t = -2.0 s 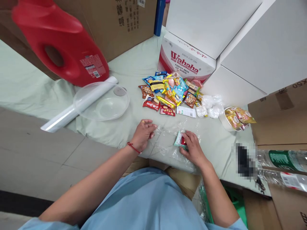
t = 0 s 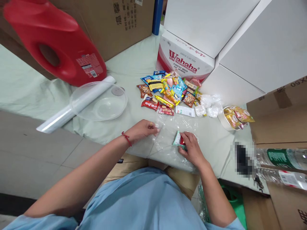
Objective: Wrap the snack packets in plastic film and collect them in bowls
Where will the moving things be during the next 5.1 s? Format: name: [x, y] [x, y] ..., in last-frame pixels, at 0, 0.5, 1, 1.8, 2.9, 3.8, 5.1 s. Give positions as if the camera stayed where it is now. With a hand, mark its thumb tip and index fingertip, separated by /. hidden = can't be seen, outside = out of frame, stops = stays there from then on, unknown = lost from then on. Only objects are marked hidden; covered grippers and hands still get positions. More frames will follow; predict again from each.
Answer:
mint green and red snack packets: [179, 139] [179, 139] [179, 139] [180, 140] [180, 139] [186, 143] [171, 135]
left hand: [162, 129]/[155, 133] [143, 125]/[142, 129] [154, 120]/[152, 123] [153, 117]/[151, 120] [152, 145]/[148, 146] [161, 145]/[163, 129] [162, 145]/[161, 127]
right hand: [180, 146]/[179, 133] [181, 145]/[180, 133] [180, 146]/[180, 134] [180, 145]/[181, 134] [181, 145]/[181, 134] [185, 148]/[186, 136] [173, 145]/[173, 131]

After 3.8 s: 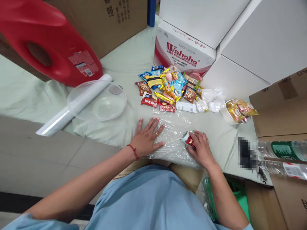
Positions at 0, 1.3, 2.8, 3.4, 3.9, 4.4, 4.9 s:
clear plastic film sheet: [174, 139] [173, 141] [174, 132] [173, 128] [172, 129] [174, 133] [175, 133]
mint green and red snack packets: [188, 139] [173, 132] stops
left hand: [163, 143]/[164, 126] [164, 143]/[163, 124] [147, 144]/[151, 146] [144, 135]/[151, 130] [171, 137]/[177, 131] [157, 130]/[165, 130] [162, 130]/[159, 130]
right hand: [187, 145]/[188, 133] [175, 142]/[174, 128] [196, 155]/[192, 156] [191, 122]/[189, 116] [178, 117]/[177, 117] [174, 138]/[168, 134] [172, 142]/[165, 137]

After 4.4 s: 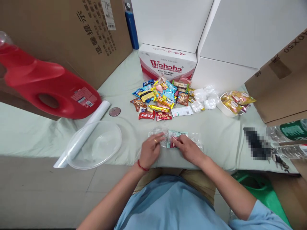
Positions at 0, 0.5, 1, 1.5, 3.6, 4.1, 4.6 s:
clear plastic film sheet: [175, 139] [176, 138] [181, 136] [171, 136] [234, 93] [247, 86] hidden
mint green and red snack packets: [176, 139] [175, 138] [175, 137] [171, 136] [234, 93] [247, 86] hidden
white bowl of yellow snack packets: [234, 104] [234, 104] [234, 104] [234, 104] [236, 95] [246, 89] hidden
left hand: [158, 140]/[165, 138] [163, 139]/[160, 139] [180, 148]/[182, 139] [178, 150]/[180, 145] unknown
right hand: [176, 144]/[170, 141] [175, 148]/[167, 145] [195, 135]/[193, 130] [176, 134]/[175, 135] [230, 111]/[226, 102] [246, 98]/[238, 94] unknown

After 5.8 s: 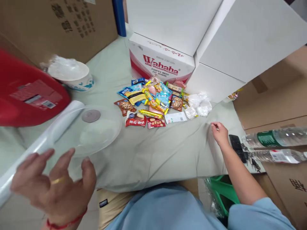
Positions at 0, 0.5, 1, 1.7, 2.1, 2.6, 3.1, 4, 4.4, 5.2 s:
crinkled clear plastic film sheet: [191, 113] [195, 112] [181, 135] [177, 131] [177, 137] [173, 131] [176, 140] [178, 132] [182, 135] [173, 149]
left hand: [95, 162]/[76, 149] [132, 175]/[136, 171] [185, 141]/[180, 137] [171, 129]/[167, 131] [172, 137]/[174, 131] [161, 121]/[161, 125] [174, 132]/[168, 130] [179, 143]/[178, 141] [165, 129]/[162, 128] [174, 177]/[180, 175]
right hand: [212, 125]/[210, 124] [196, 115]/[197, 115] [184, 137]/[184, 138] [182, 133]/[184, 131] [181, 137]/[182, 137] [185, 135]/[186, 139] [183, 135]/[182, 135] [184, 136]/[185, 131] [195, 140]/[196, 137] [182, 148]/[179, 154]

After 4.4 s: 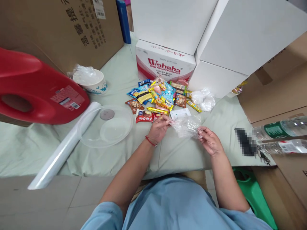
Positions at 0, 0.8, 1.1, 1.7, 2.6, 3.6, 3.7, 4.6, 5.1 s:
crinkled clear plastic film sheet: [186, 127] [177, 140] [176, 144] [176, 143] [175, 141] [172, 150] [172, 151] [173, 146] [175, 148]
left hand: [170, 121]/[167, 122] [181, 164]/[186, 163] [181, 179]/[186, 171] [161, 151]/[161, 148] [159, 141]/[158, 144] [152, 133]/[154, 142] [151, 135]/[153, 145] [150, 127]/[148, 130] [160, 143]/[160, 132]
right hand: [199, 131]/[199, 129] [187, 138]/[184, 144] [179, 149]/[176, 150] [179, 146]/[178, 148] [189, 147]/[188, 141] [187, 136]/[187, 136] [188, 137]/[188, 136] [195, 125]/[194, 130] [197, 142]/[197, 129]

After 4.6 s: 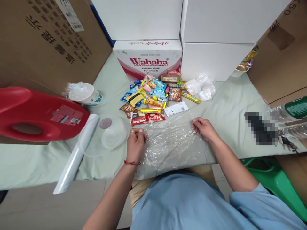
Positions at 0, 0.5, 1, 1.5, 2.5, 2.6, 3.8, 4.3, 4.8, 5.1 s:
crinkled clear plastic film sheet: [170, 144] [174, 146] [173, 147] [171, 147] [171, 147] [171, 147] [173, 140] [171, 139] [172, 135] [174, 134]
red and white snack packet: [140, 119] [140, 119] [140, 119] [139, 108] [178, 132] [169, 140] stops
long yellow snack bar: [151, 111] [151, 111] [151, 111] [151, 111] [151, 111] [151, 111] [151, 111] [151, 111] [151, 111] [133, 120]
left hand: [143, 130]/[142, 132] [156, 143]/[155, 132] [158, 147]/[156, 134] [156, 147]/[157, 135] [158, 146]/[153, 132] [158, 146]/[153, 132] [151, 143]/[156, 133] [144, 139]/[149, 133] [148, 135]/[148, 137] [140, 136]/[140, 133]
right hand: [190, 119]/[192, 124] [194, 138]/[196, 122] [169, 120]/[168, 120] [138, 110]/[135, 106] [179, 136]/[173, 127] [173, 143]/[164, 136] [191, 139]/[193, 142] [191, 145]/[193, 147] [191, 135]/[190, 138] [190, 131]/[191, 133]

